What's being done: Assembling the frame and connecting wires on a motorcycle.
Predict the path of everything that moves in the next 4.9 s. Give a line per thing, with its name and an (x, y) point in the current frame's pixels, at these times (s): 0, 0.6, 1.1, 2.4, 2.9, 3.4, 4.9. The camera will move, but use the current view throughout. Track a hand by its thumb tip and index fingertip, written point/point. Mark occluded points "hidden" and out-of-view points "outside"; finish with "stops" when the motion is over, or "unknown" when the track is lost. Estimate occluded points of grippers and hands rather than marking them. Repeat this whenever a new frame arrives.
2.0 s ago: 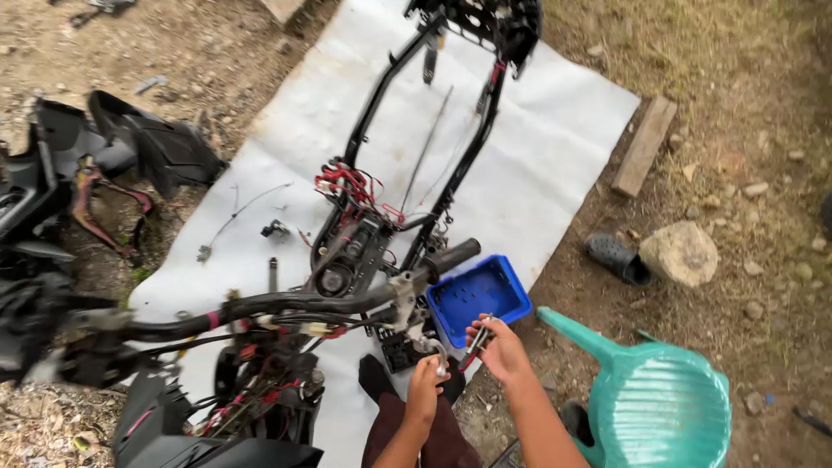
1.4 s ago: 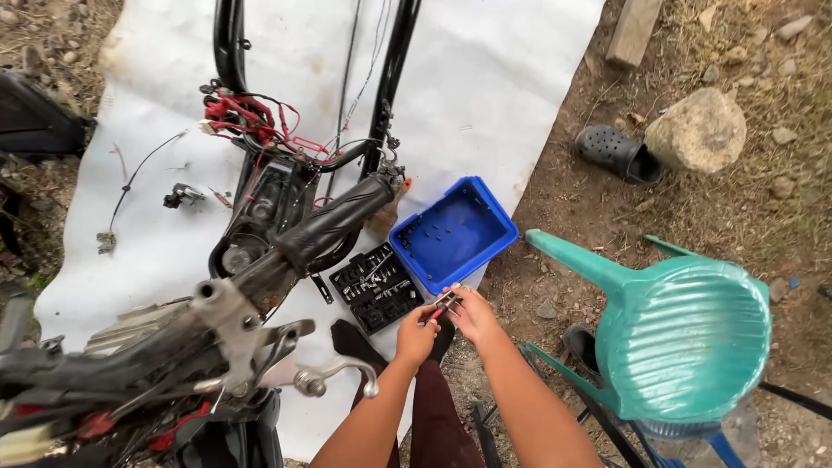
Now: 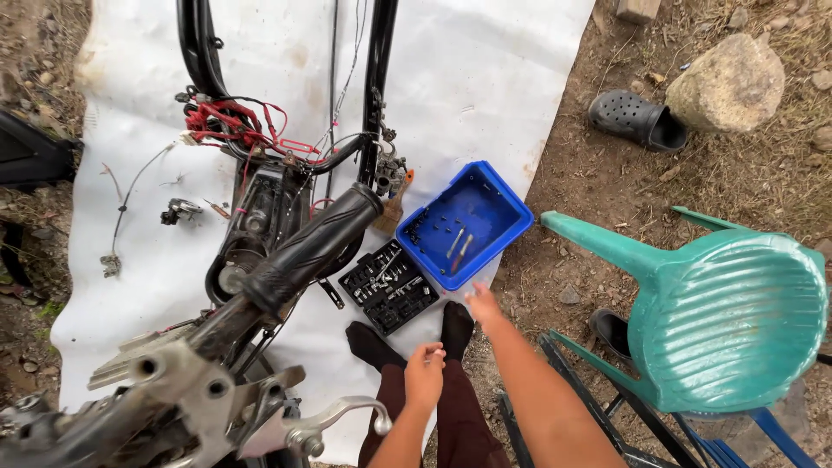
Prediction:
black rubber handlebar grip: (316, 248) (316, 248) (284, 258) (263, 254) (296, 238) (293, 236) (279, 250)
left hand: (439, 352)/(441, 346) outside (137, 353)/(166, 384) (131, 344)/(151, 373) (130, 352)/(152, 381) (129, 349)/(150, 372) (133, 356)/(154, 378)
right hand: (466, 293)/(473, 281) (342, 315)/(355, 260) (277, 294)/(279, 280) (204, 253)/(234, 255) (289, 279)/(286, 264) (270, 257)/(266, 247) (210, 243)/(255, 257)

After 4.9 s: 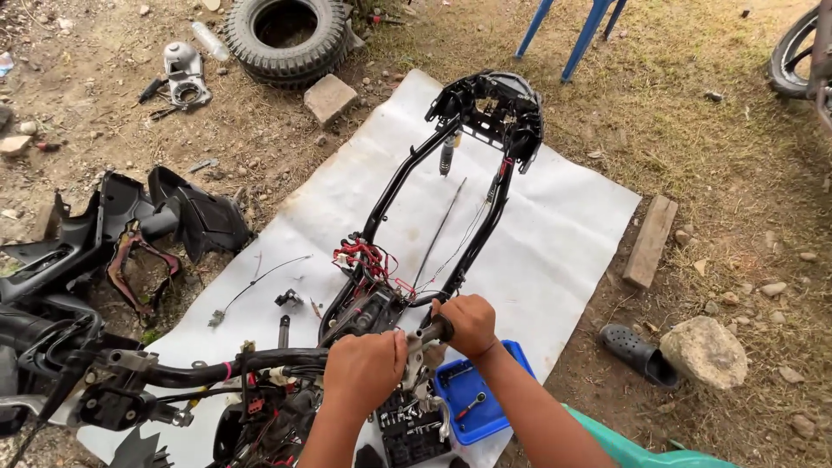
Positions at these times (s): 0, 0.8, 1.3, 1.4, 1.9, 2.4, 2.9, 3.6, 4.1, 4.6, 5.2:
black rubber handlebar grip: (454, 324) (457, 318) (456, 319) (457, 319) (459, 312) (462, 313) (464, 310) (465, 306) stops
right hand: (431, 304)/(448, 320) (433, 304)/(449, 314) (456, 343)/(459, 335) (450, 338)/(456, 332) (438, 295)/(453, 304) (453, 331)/(461, 325) (446, 289)/(463, 304) (443, 311)/(448, 308) (453, 315)/(459, 310) (437, 295)/(455, 305) (456, 320)/(461, 315)

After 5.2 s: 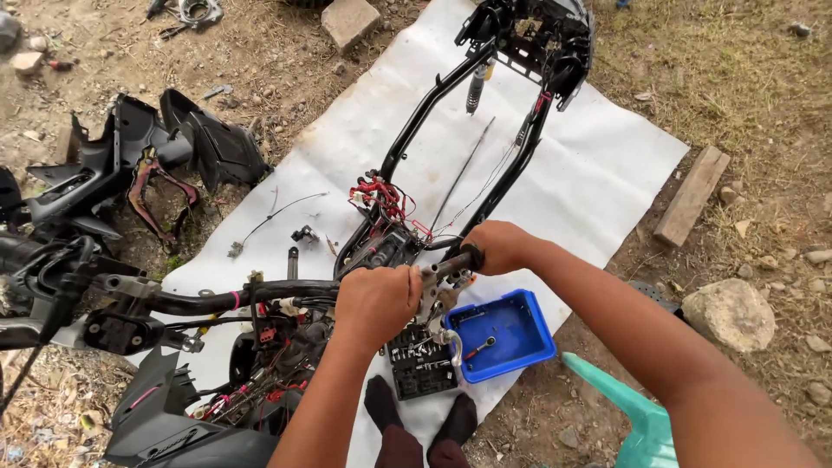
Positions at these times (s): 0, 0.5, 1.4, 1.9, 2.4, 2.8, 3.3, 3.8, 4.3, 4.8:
right hand: (473, 271)/(479, 266) (468, 230)/(481, 242) (474, 227)/(486, 241) (477, 268)/(480, 265) (475, 225)/(487, 240) (487, 274)/(491, 267) (477, 226)/(488, 239) (484, 266)/(491, 262) (479, 238)/(482, 238) (480, 224)/(488, 238)

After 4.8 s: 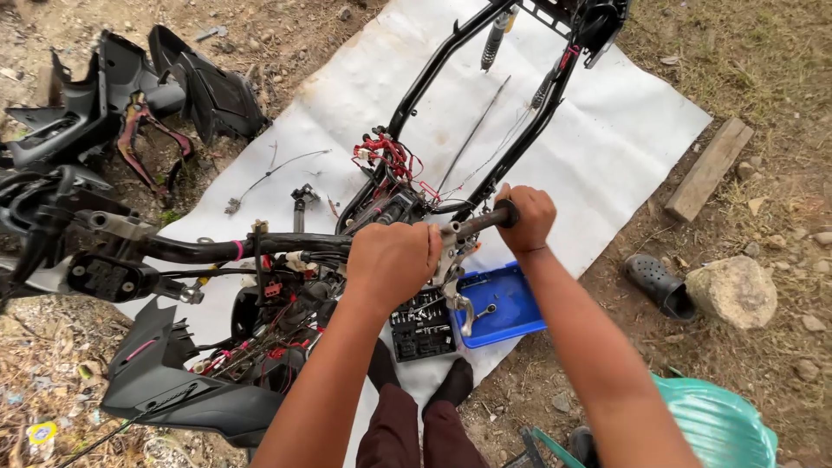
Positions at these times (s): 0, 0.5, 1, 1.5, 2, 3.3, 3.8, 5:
black rubber handlebar grip: (517, 212) (519, 212) (512, 208) (588, 276) (534, 311) (536, 279) stops
silver brake lever with bracket: (450, 270) (450, 270) (450, 270) (450, 270) (450, 270) (465, 254) (465, 250) (465, 258)
left hand: (438, 228)/(418, 253) (433, 228)/(412, 253) (432, 223)/(414, 247) (436, 223)/(418, 247) (429, 214)/(410, 240) (453, 232)/(434, 241) (449, 229)/(436, 241) (459, 237)/(437, 243)
right hand: (500, 189)/(508, 205) (503, 236)/(510, 233) (503, 181)/(510, 200) (564, 276)/(571, 278) (537, 300)/(539, 300) (460, 271)/(465, 250) (463, 244)/(456, 248) (455, 258)/(455, 213)

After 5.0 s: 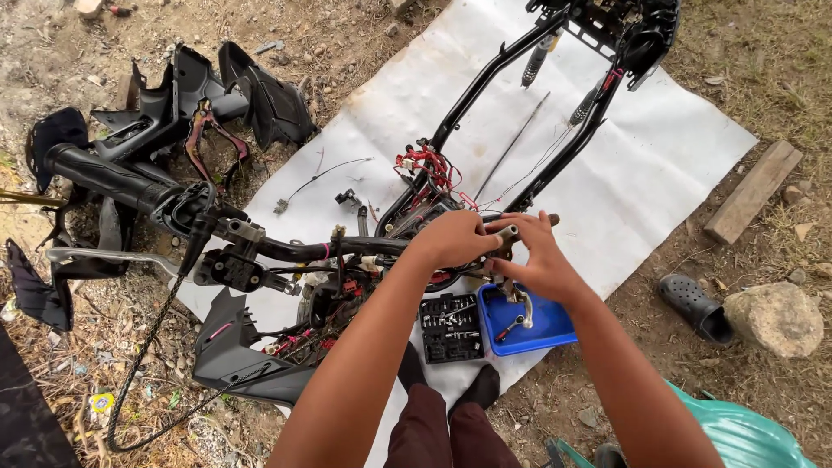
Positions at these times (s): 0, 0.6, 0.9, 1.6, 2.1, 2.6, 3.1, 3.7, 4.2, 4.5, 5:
silver brake lever with bracket: (504, 266) (501, 260) (498, 254) (503, 253) (507, 255) (506, 253) (507, 254) (505, 254) (513, 250) (517, 254) (520, 247)
left hand: (496, 246)/(474, 250) (487, 248)/(472, 244) (489, 243)/(475, 243) (486, 233)/(467, 242) (491, 235)/(471, 240) (497, 232)/(474, 243) (499, 238)/(475, 243) (507, 234)/(479, 240) (510, 231)/(482, 240) (512, 233)/(486, 238) (519, 231)/(495, 229)
right hand: (494, 266)/(495, 222) (489, 260)/(486, 236) (512, 263)/(514, 257) (496, 252)/(494, 268) (500, 254)/(494, 266) (503, 253)/(495, 266) (506, 255)/(490, 255) (511, 254)/(496, 250) (520, 248)/(502, 241) (524, 243)/(518, 247) (530, 240)/(520, 246)

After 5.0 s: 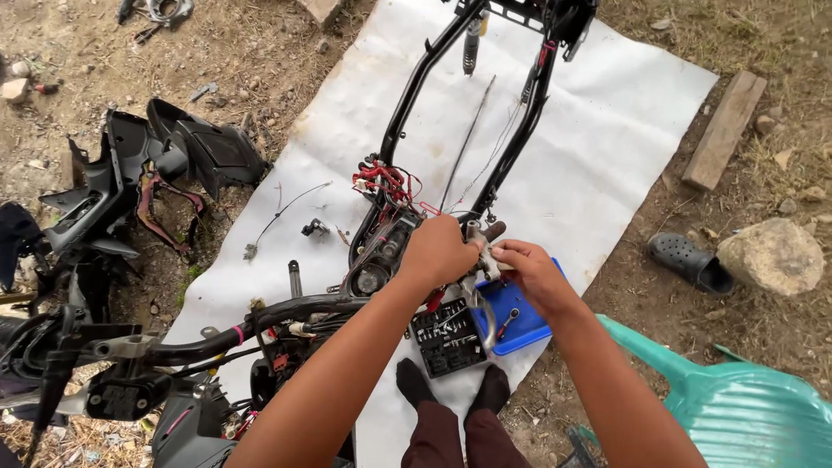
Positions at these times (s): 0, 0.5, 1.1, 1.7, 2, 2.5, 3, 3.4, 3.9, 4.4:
left hand: (480, 248)/(456, 249) (484, 244)/(460, 244) (491, 244)/(471, 236) (493, 241)/(475, 232) (492, 236)/(474, 227) (489, 231)/(473, 223) (497, 230)/(477, 229) (495, 231)/(475, 229) stops
right hand: (495, 253)/(487, 260) (494, 247)/(484, 255) (501, 250)/(494, 257) (504, 242)/(497, 250) (502, 243)/(497, 250) (506, 236)/(499, 244) (499, 238)/(498, 249) (502, 234)/(490, 240) stops

